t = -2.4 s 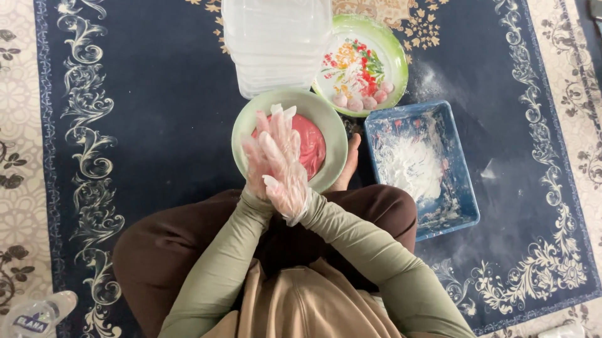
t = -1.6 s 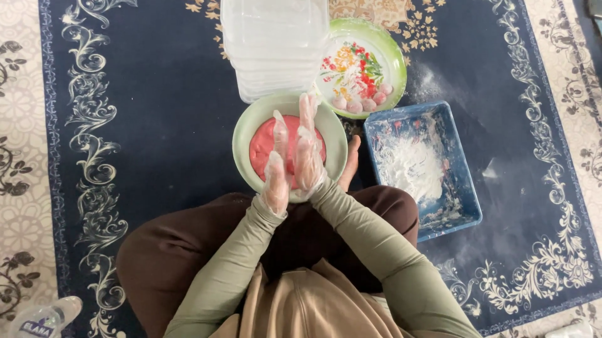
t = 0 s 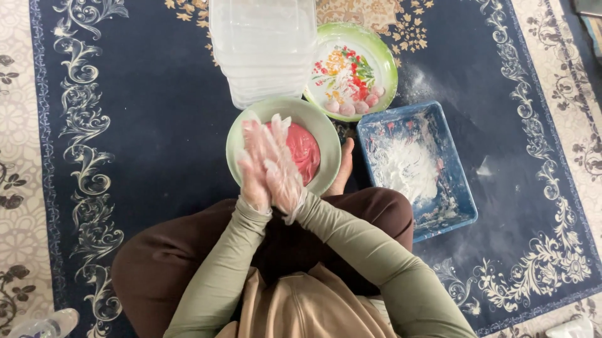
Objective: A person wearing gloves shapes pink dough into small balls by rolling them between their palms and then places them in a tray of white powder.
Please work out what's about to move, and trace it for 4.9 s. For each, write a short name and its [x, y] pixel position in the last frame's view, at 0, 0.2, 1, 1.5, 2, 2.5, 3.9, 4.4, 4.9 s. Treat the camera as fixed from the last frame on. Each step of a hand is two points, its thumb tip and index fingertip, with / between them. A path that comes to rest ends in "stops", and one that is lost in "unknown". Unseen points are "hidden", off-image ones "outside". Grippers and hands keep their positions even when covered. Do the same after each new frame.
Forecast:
left hand: [248, 159]/[254, 126] [271, 143]/[270, 124] [255, 148]/[277, 118] [249, 166]/[241, 132] [265, 161]/[257, 132] [311, 166]/[295, 134] [268, 135]/[252, 117] stops
right hand: [339, 139]/[274, 120] [300, 175]/[275, 127] [310, 146]/[298, 117] [322, 139]/[257, 124] [314, 151]/[280, 133] [329, 146]/[285, 127] [396, 159]/[404, 147] [382, 146]/[382, 142] [386, 164]/[394, 158]

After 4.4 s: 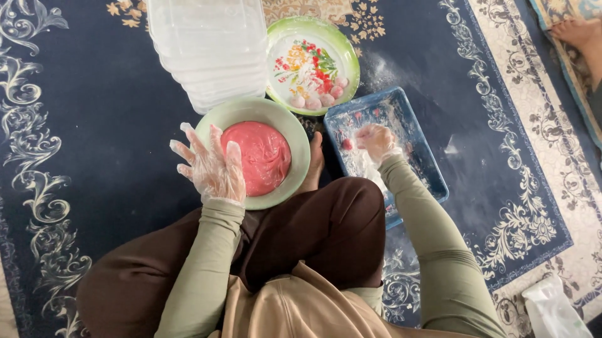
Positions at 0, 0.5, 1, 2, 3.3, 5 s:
small pink dough ball: [346, 145] [346, 145] [346, 145] [358, 148] [290, 103] [290, 103]
left hand: [234, 142]/[216, 126] [236, 142]/[216, 127] [235, 141]/[216, 126] [237, 141]/[215, 125] [240, 143]/[220, 128] [232, 144]/[225, 136]
right hand: [354, 139]/[354, 135] [361, 156]/[368, 149] [354, 133]/[349, 132] [351, 147]/[349, 137] [307, 103]/[302, 88] [277, 158]/[276, 147]

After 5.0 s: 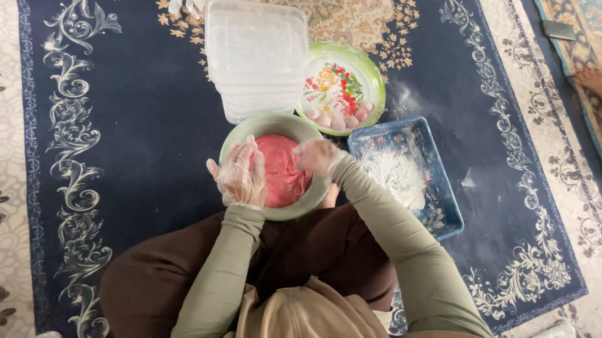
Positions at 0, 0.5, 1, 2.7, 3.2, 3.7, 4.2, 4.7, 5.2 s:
small piece of pink dough: hidden hidden hidden [281, 174] [260, 169] [263, 161] [264, 164] [264, 168] [277, 168]
left hand: [262, 151]/[256, 143] [258, 157]/[253, 148] [250, 178]/[256, 151] [292, 181]/[285, 171] [260, 159]/[260, 158] [267, 160]/[257, 141] [266, 161]/[256, 144] [282, 170]/[262, 143] [295, 175]/[272, 141]
right hand: [298, 169]/[298, 158] [321, 186]/[309, 176] [300, 187]/[306, 185] [288, 175]/[286, 163] [335, 148]/[313, 146] [303, 160]/[297, 146] [299, 160]/[299, 149] [329, 147]/[292, 147] [336, 146]/[293, 145]

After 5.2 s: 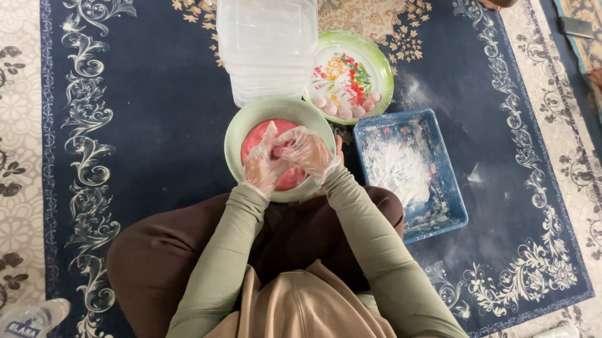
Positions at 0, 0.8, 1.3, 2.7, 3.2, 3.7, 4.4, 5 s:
left hand: [296, 158]/[275, 125] [272, 144]/[263, 132] [277, 144]/[272, 137] [280, 152]/[272, 140] [266, 144]/[266, 136] [277, 144]/[270, 138] [271, 143]/[269, 132] [285, 152]/[270, 130]
right hand: [338, 133]/[296, 130] [334, 137]/[296, 133] [335, 135]/[285, 132] [321, 137]/[293, 133] [302, 142]/[300, 135] [340, 138]/[312, 130] [312, 138]/[300, 129] [341, 141]/[290, 138]

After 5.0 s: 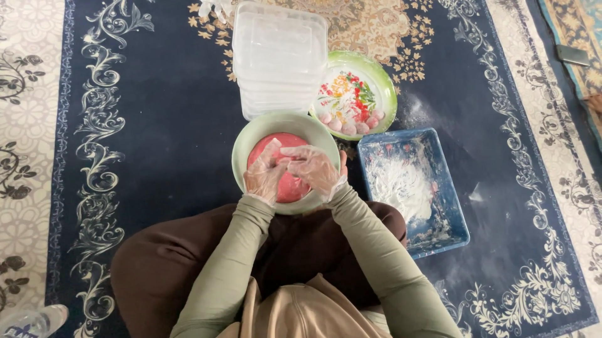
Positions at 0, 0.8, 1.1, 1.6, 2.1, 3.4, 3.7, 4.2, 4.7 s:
small piece of pink dough: [281, 161] hidden hidden [268, 153] [267, 152] [269, 151] [274, 154] [273, 154] hidden
left hand: [291, 161]/[276, 140] [284, 154]/[276, 142] [282, 157]/[272, 134] [276, 150]/[262, 134] [260, 145]/[261, 139] [265, 149]/[262, 137] [284, 159]/[267, 134] [290, 159]/[270, 137] [290, 171]/[279, 138]
right hand: [345, 152]/[295, 149] [341, 149]/[303, 143] [332, 147]/[308, 143] [303, 145]/[300, 139] [340, 146]/[305, 141] [342, 148]/[310, 144] [318, 153]/[301, 141] [347, 151]/[303, 142] [296, 164]/[292, 149]

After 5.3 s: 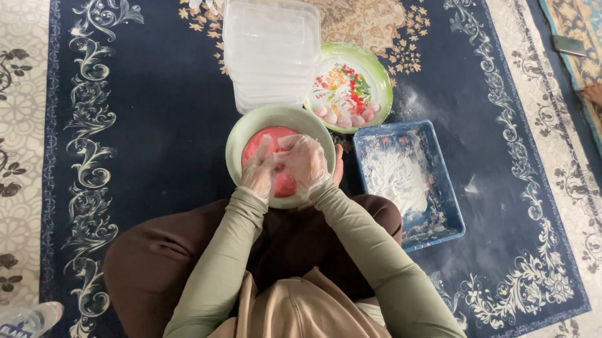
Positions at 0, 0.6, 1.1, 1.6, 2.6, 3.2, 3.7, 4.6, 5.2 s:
small piece of pink dough: hidden [267, 150] [268, 151] hidden hidden hidden hidden hidden [293, 171]
left hand: [274, 154]/[266, 138] [264, 147]/[251, 132] [270, 149]/[259, 131] [285, 161]/[270, 130] [263, 149]/[268, 148] [271, 146]/[270, 147] [289, 160]/[292, 138] [295, 161]/[288, 136] [270, 152]/[293, 130]
right hand: [338, 144]/[300, 136] [341, 146]/[304, 139] [338, 141]/[302, 142] [303, 146]/[281, 135] [344, 146]/[309, 124] [340, 140]/[291, 126] [339, 144]/[292, 126] [328, 140]/[303, 123] [343, 138]/[311, 124]

